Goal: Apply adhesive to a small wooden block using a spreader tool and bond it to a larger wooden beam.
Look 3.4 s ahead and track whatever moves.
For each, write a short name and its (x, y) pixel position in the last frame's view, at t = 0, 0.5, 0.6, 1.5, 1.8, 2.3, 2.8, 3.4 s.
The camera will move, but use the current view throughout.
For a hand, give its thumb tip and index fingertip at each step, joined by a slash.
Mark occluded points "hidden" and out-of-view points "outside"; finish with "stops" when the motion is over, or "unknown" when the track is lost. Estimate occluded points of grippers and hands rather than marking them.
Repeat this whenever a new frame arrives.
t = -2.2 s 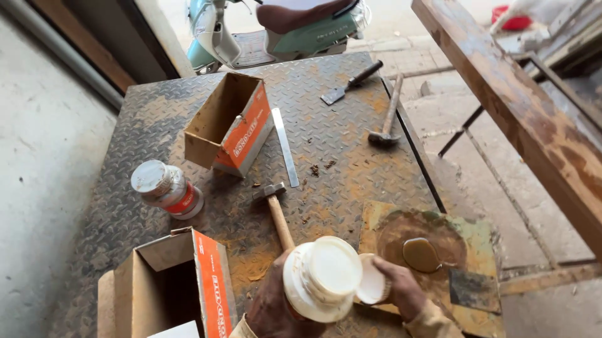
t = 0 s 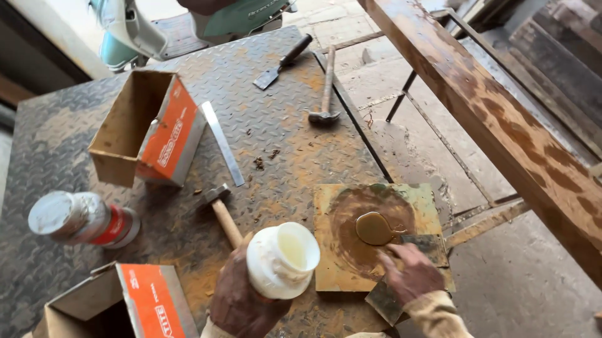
white adhesive jar with orange label: (278, 263) (312, 222) (315, 218) (333, 215) (351, 211) (363, 208) (330, 199) (263, 234)
dark flat metal spreader: (425, 248) (425, 248) (425, 248) (438, 254) (437, 253) (517, 225) (453, 228) (417, 264)
left hand: outside/(266, 292) (311, 242)/(324, 195) (314, 237)/(328, 189) (332, 245)/(333, 177) (357, 243)/(348, 178) (369, 249)/(358, 173) (346, 237)/(325, 176) (295, 269)/(248, 217)
right hand: (381, 256)/(390, 250) (382, 297)/(411, 291) (383, 295)/(410, 291) (415, 251)/(434, 247) (405, 258)/(432, 246) (456, 230)/(459, 210) (422, 235)/(414, 221) (421, 261)/(422, 242)

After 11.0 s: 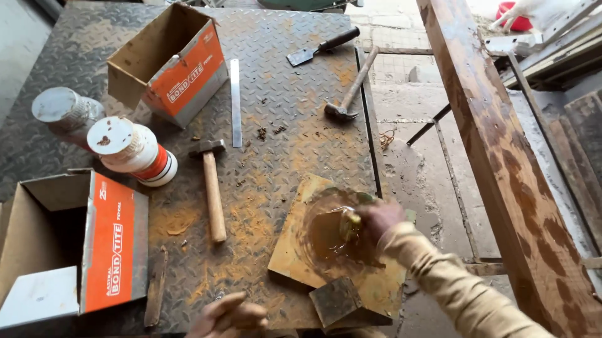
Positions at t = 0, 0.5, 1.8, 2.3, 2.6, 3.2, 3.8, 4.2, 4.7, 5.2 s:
dark flat metal spreader: (351, 223) (347, 228) (346, 233) (356, 240) (353, 239) (363, 228) (359, 241) (385, 229) (381, 223) (351, 229)
worn rectangular metal spreader: (336, 301) (336, 301) (255, 279) (259, 272) (262, 268) (258, 266) (264, 263) (256, 260) (257, 262) (254, 252)
right hand: (360, 231)/(353, 223) (360, 256)/(346, 247) (355, 256)/(332, 245) (379, 240)/(365, 231) (358, 269)/(350, 254) (361, 225)/(356, 222) (374, 265)/(357, 257) (391, 220)/(379, 212) (379, 226)/(378, 221) (366, 243)/(354, 224)

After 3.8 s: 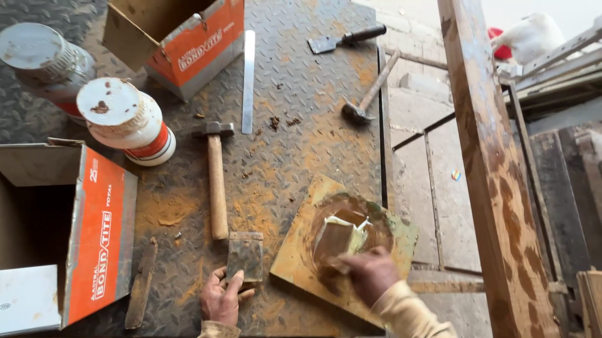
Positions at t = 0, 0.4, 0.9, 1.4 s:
dark flat metal spreader: (336, 244) (363, 236) (358, 230) (331, 231)
worn rectangular metal spreader: (245, 257) (240, 254) (241, 257) (238, 245)
left hand: (238, 274)/(235, 270) (237, 271)/(234, 267) (239, 270)/(235, 267) (234, 262)/(230, 259)
right hand: (347, 270)/(332, 260) (371, 228)/(359, 219) (356, 232)/(354, 227) (344, 247)/(334, 227)

